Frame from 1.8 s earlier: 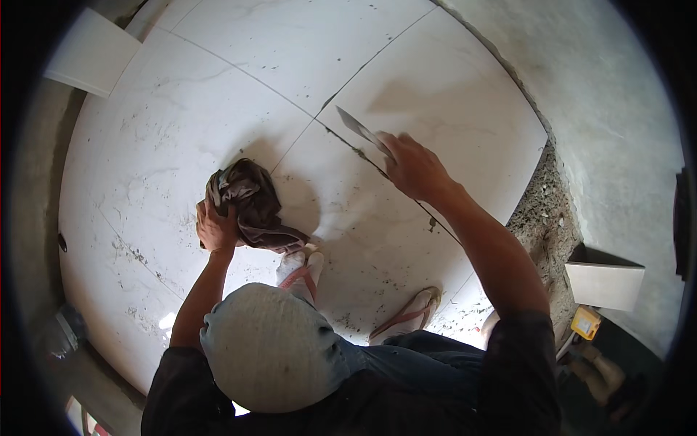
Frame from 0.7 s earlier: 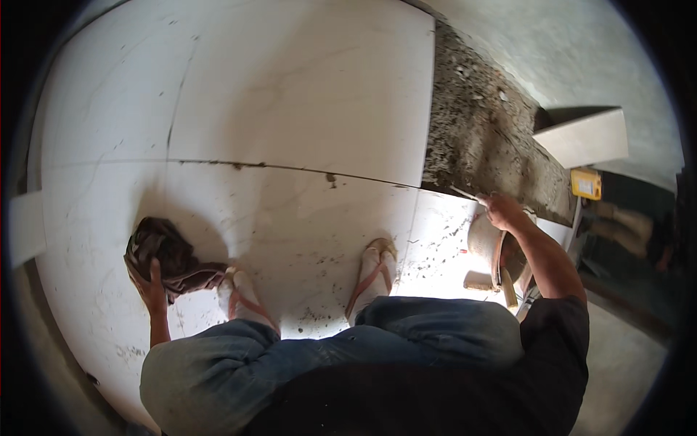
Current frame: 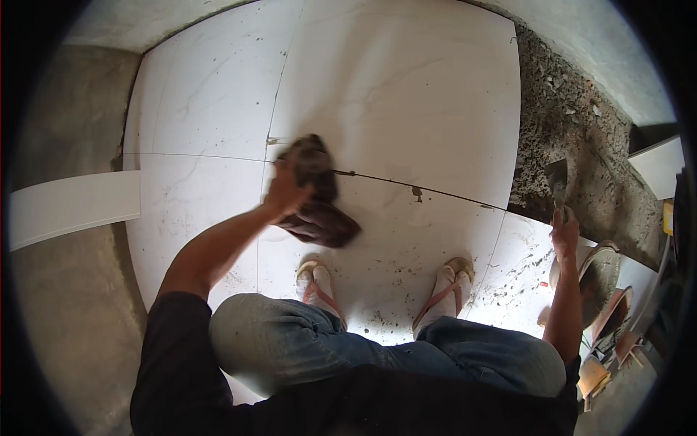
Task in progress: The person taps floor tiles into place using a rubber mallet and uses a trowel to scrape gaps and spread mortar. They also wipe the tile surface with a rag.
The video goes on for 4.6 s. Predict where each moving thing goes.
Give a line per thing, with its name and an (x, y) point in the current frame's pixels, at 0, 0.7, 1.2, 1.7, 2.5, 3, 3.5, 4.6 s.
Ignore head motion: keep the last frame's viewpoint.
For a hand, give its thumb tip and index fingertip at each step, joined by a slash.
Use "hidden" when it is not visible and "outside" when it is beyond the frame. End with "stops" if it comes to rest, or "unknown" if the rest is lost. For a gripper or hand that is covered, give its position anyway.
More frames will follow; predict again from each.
dark brown rag: (315, 194) (520, 287) (525, 274) stops
small flat scraper trowel: (558, 185) (571, 181) (559, 181) (561, 190) (561, 190) (561, 190) (561, 190) hidden
rubber mallet with wooden handle: hidden hidden hidden hidden (548, 361) (529, 356) (600, 421) (558, 119)
left hand: (312, 186)/(297, 146) (553, 281)/(563, 246) (293, 155)/(289, 129) (352, 71)/(341, 51) (393, 175)/(403, 150) (330, 179)/(327, 165) (325, 134)/(321, 112) (352, 27)/(327, 14)
right hand: (558, 210)/(558, 208) (563, 188)/(561, 191) (544, 190)/(549, 201) (556, 87)/(577, 83) (467, 286)/(474, 295) (518, 353)/(517, 362) (590, 411)/(600, 405) (549, 137)/(543, 155)

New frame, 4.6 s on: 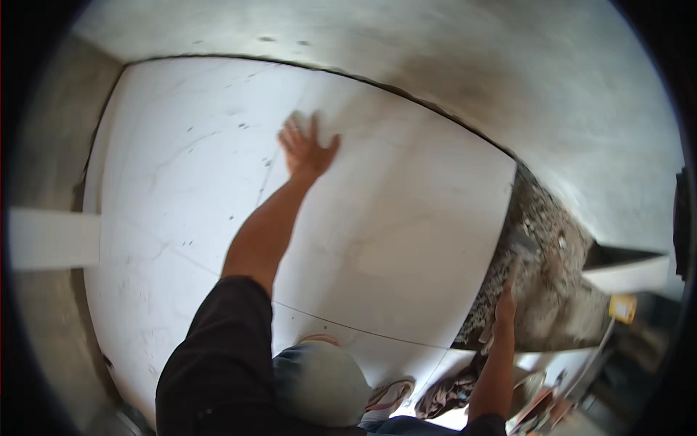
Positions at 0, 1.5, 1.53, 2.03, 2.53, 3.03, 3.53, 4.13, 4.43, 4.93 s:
rubber mallet with wooden handle: (517, 262) (446, 191) (447, 191) (454, 191) (397, 227) (403, 216) (403, 198) (413, 177) (426, 170) (404, 160)
left hand: (334, 138)/(310, 114) (360, 211)/(340, 186) (360, 215)/(341, 190) (358, 236)/(336, 209) (338, 254)/(311, 223) (318, 238)/(285, 211) (320, 222)/(290, 196) (340, 150)/(324, 120) (335, 146)/(312, 117) (338, 150)/(316, 120)
right hand: (504, 279)/(494, 293) (431, 224)/(430, 241) (432, 223)/(430, 239) (429, 221)/(428, 224) (399, 250)/(400, 261) (388, 252)/(389, 265) (382, 226)/(382, 241) (393, 209)/(391, 222) (394, 198)/(390, 211) (387, 183)/(387, 195)

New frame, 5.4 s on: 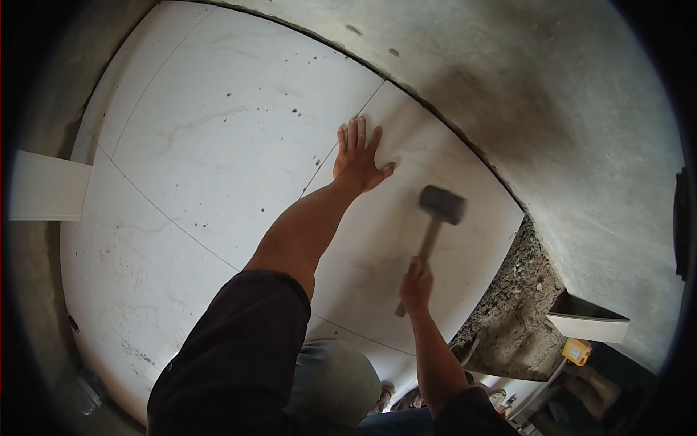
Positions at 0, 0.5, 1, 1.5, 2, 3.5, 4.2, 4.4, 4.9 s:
rubber mallet with wooden handle: (430, 237) (448, 251) (475, 243) (479, 228) (439, 243) (441, 268) (460, 266) (447, 258) (433, 262)
left hand: (392, 164)/(375, 127) (394, 167)/(379, 131) (395, 168)/(377, 135) (397, 161)/(372, 133) (386, 197)/(362, 166) unknown
right hand: (418, 259)/(413, 269) (427, 277)/(416, 289) (449, 256)/(437, 268) (455, 244)/(453, 251) (432, 264)/(430, 270) (432, 272)/(410, 285) (440, 268)/(417, 280) (428, 273)/(409, 284) (426, 266)/(408, 280)

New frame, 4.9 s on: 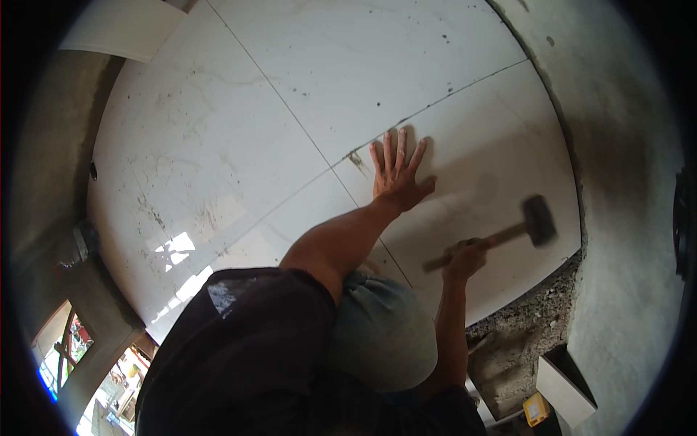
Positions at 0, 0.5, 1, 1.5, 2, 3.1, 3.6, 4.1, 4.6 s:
rubber mallet with wooden handle: (505, 234) (493, 223) (505, 219) (501, 220) (517, 224) (501, 260) (504, 288) (483, 344) (481, 338)
left hand: (432, 181)/(422, 139) (431, 176)/(415, 133) (427, 175)/(409, 132) (428, 174)/(411, 130) (428, 173)/(412, 128) (417, 167)/(417, 132) (418, 237)/(451, 226) (423, 248)/(452, 236) (412, 251)/(445, 242)
right hand: (499, 235)/(474, 241) (492, 239)/(468, 250) (504, 236)/(478, 242) (494, 236)/(468, 245) (493, 238)/(479, 243) (500, 276)/(495, 295) (503, 299)/(491, 303) (477, 351)/(456, 348) (480, 345)/(461, 345)

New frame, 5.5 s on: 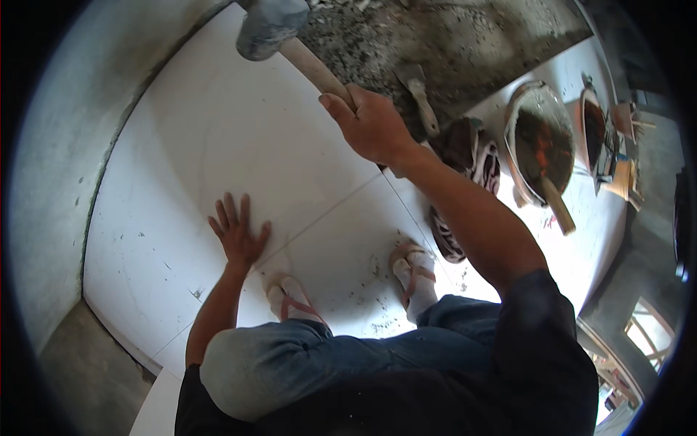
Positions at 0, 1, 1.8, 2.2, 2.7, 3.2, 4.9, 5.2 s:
rubber mallet with wooden handle: (305, 62) (259, 58) (249, 69) (225, 63) (211, 103) (213, 128) (175, 93) (196, 120)
left hand: (263, 219)/(242, 192) (227, 131)/(203, 116) (133, 134)/(117, 154) (133, 135)/(119, 157) unknown
right hand: (323, 104)/(347, 116) (270, 71)/(272, 103) (253, 77)/(261, 105) (222, 98)/(236, 120) (208, 119)/(230, 138) (217, 142)/(239, 155) (189, 101)/(212, 116) (200, 124)/(224, 131)

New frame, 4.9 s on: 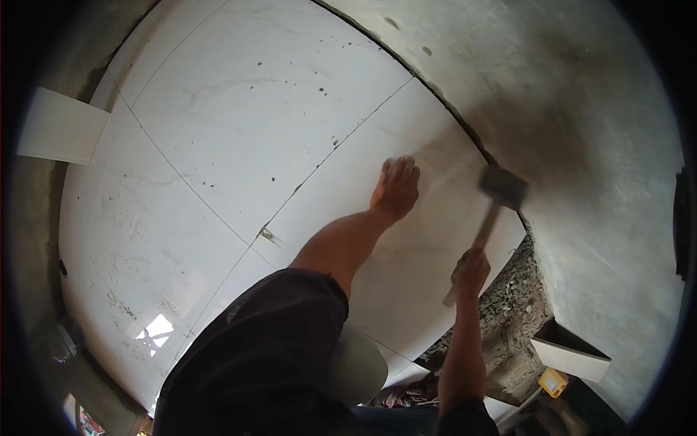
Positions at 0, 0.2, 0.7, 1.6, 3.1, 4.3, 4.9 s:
small flat scraper trowel: hidden hidden hidden hidden hidden (464, 367) (438, 395)
rubber mallet with wooden handle: (488, 222) (459, 238) (449, 249) (461, 248) (425, 228) (408, 316) (408, 316)
left hand: (413, 188)/(414, 167) (418, 160)/(413, 132) unknown
right hand: (480, 243)/(461, 257) (460, 250)/(447, 264) (447, 269)/(429, 281) (444, 260)/(432, 268) (423, 247)/(418, 257) (442, 351)/(454, 352) (407, 384)/(418, 378)

